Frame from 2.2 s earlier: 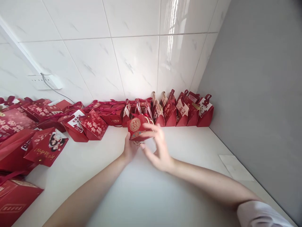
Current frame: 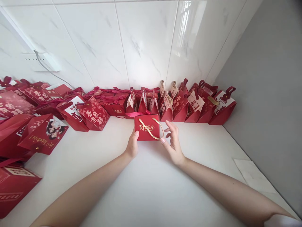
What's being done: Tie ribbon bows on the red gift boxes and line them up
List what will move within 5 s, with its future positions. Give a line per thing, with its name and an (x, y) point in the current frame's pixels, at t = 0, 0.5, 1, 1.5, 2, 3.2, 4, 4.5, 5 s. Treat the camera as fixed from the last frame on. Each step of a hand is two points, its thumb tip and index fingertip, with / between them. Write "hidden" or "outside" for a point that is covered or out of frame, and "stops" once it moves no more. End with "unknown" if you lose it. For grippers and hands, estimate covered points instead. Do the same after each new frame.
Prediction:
red gift box with round gold emblem, rope handles and bow: (147, 128) (150, 130) (154, 134) (155, 128) (149, 133) (154, 128) stops
left hand: (138, 129)/(143, 122) (136, 129)/(145, 124) (142, 135)/(148, 123) (142, 130)/(143, 123) unknown
right hand: (162, 138)/(167, 122) (160, 139)/(164, 119) (161, 138)/(167, 119) (166, 129)/(172, 117) (160, 142)/(164, 122) (162, 132)/(156, 133) (164, 131)/(158, 124) (164, 132)/(161, 121) (164, 131)/(162, 121)

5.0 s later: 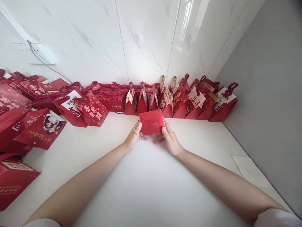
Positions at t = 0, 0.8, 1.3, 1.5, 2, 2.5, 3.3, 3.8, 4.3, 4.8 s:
red gift box with round gold emblem, rope handles and bow: (152, 122) (152, 122) (152, 123) (152, 117) (153, 129) (146, 130) (144, 137) stops
left hand: (141, 122)/(148, 121) (141, 122)/(147, 121) (142, 124)/(147, 121) (140, 125)/(144, 121) (144, 132)/(144, 124) (133, 121)/(136, 121) (138, 119)/(140, 119) (147, 133)/(145, 133) (148, 139)/(147, 139) (135, 154)/(136, 157)
right hand: (163, 127)/(162, 117) (163, 128)/(161, 118) (162, 128)/(160, 118) (164, 127)/(162, 116) (165, 128)/(165, 126) (162, 139)/(159, 136) (167, 130)/(160, 124) (152, 143)/(152, 130) (152, 142)/(152, 126) (155, 142)/(154, 126)

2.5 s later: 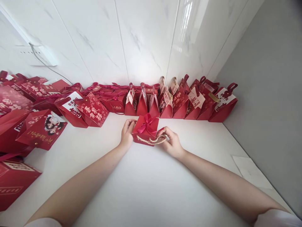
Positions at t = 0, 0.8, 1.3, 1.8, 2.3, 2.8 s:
red gift box with round gold emblem, rope handles and bow: (146, 131) (144, 138) stops
left hand: (133, 122)/(136, 122) (138, 119)/(139, 119) (147, 134)/(145, 134) (148, 139)/(147, 139) (135, 155)/(136, 157) (126, 130)/(120, 134)
right hand: (161, 139)/(159, 137) (167, 130)/(159, 125) (152, 144)/(152, 131) (152, 143)/(152, 127) (155, 142)/(153, 126) (166, 137)/(161, 127)

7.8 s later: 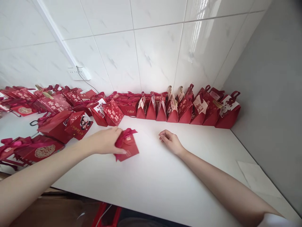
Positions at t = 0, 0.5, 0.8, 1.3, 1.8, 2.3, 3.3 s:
red square gift box with rectangular gold label and bow: (127, 145) (148, 146) (148, 145) (147, 145) (148, 145) (146, 146) (145, 148)
left hand: (127, 153)/(123, 136) (148, 127)/(148, 127) (141, 146)/(140, 139) (139, 145)/(139, 141) (141, 143)/(141, 144) (149, 143)/(138, 143) (150, 144)/(146, 143)
right hand: (161, 136)/(160, 137) (164, 131)/(161, 133) (165, 130)/(161, 133) (150, 167)/(145, 163) (152, 172)/(145, 171) (151, 175)/(146, 175) (161, 147)/(156, 143)

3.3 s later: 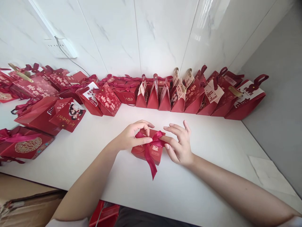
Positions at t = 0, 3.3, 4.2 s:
red square gift box with rectangular gold label and bow: (148, 146) (150, 122) (155, 119)
left hand: (153, 140)/(148, 138) (149, 132)/(139, 109) (145, 122)/(148, 120)
right hand: (167, 143)/(160, 138) (162, 134)/(164, 120) (166, 128)/(162, 117)

